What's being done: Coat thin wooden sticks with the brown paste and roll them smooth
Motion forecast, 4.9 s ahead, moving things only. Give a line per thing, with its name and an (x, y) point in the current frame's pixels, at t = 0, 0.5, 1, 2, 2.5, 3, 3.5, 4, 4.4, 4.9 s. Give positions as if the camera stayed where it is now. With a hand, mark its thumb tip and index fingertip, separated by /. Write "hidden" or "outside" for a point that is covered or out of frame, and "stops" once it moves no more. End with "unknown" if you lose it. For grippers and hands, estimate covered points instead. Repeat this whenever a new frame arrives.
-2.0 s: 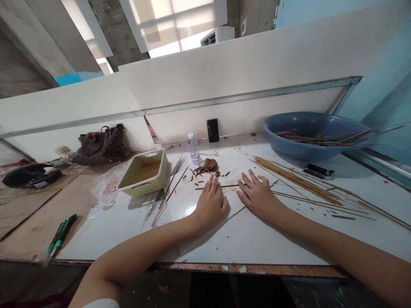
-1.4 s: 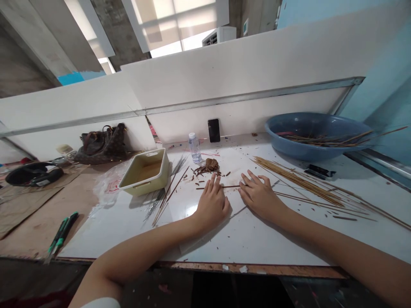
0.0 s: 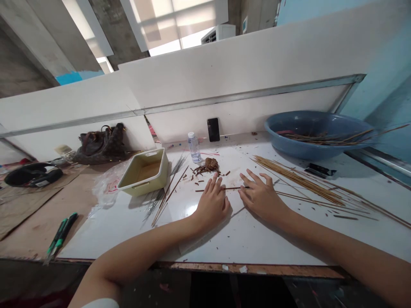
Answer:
right hand: (240, 191)/(240, 192) (235, 198)/(231, 187) (236, 198)/(231, 191) (235, 197)/(234, 184) (237, 196)/(234, 185) (235, 197)/(233, 185) (234, 202)/(234, 187) (234, 202)/(235, 187) (235, 200)/(235, 188) (234, 198)/(234, 186)

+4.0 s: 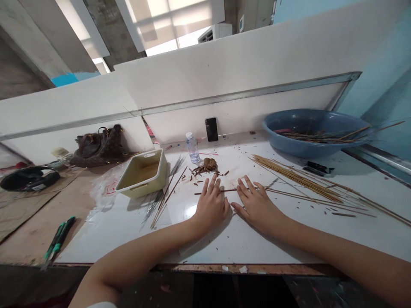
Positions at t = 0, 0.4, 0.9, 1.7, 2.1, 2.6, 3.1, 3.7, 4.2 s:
right hand: (233, 202)/(234, 186) (234, 200)/(234, 187) (233, 198)/(233, 186) (234, 196)/(234, 184) (235, 194)/(235, 183) stops

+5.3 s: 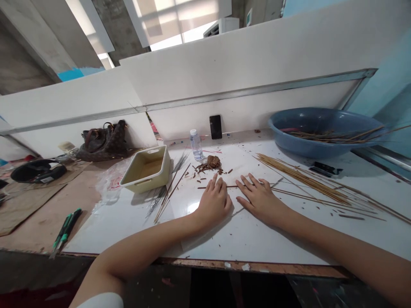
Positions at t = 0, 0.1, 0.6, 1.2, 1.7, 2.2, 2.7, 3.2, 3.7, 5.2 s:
right hand: (239, 196)/(236, 183) (238, 195)/(236, 183) (238, 196)/(236, 183) (236, 198)/(237, 187) (238, 198)/(237, 185) (243, 191)/(242, 177) (243, 194)/(241, 187) (242, 194)/(239, 189) (242, 191)/(240, 189) (233, 169)/(232, 172)

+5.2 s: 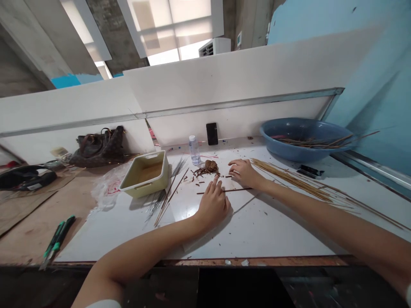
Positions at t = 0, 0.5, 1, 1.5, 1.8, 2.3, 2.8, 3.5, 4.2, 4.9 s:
small piece of brown paste: (228, 176) (228, 177) (243, 173) (246, 178) (246, 178) (246, 178) hidden hidden hidden hidden
right hand: (230, 173)/(229, 175) (229, 175)/(229, 179) (244, 173)/(244, 175) (247, 178)/(245, 182) (247, 179)/(244, 183) (249, 175)/(242, 171) (240, 187)/(237, 191) (239, 187)/(239, 190) (239, 188)/(239, 193) (242, 193)/(239, 195)

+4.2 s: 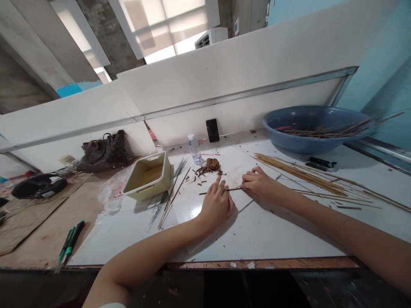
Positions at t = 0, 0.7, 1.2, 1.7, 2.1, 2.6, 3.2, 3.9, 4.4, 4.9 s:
right hand: (243, 186)/(243, 192) (245, 191)/(243, 193) (246, 189)/(240, 191) (244, 188)/(242, 191) (242, 187)/(241, 191) (244, 186)/(240, 188) (247, 194)/(237, 188) (240, 195)/(236, 186) (240, 196)/(237, 184) (245, 185)/(241, 185)

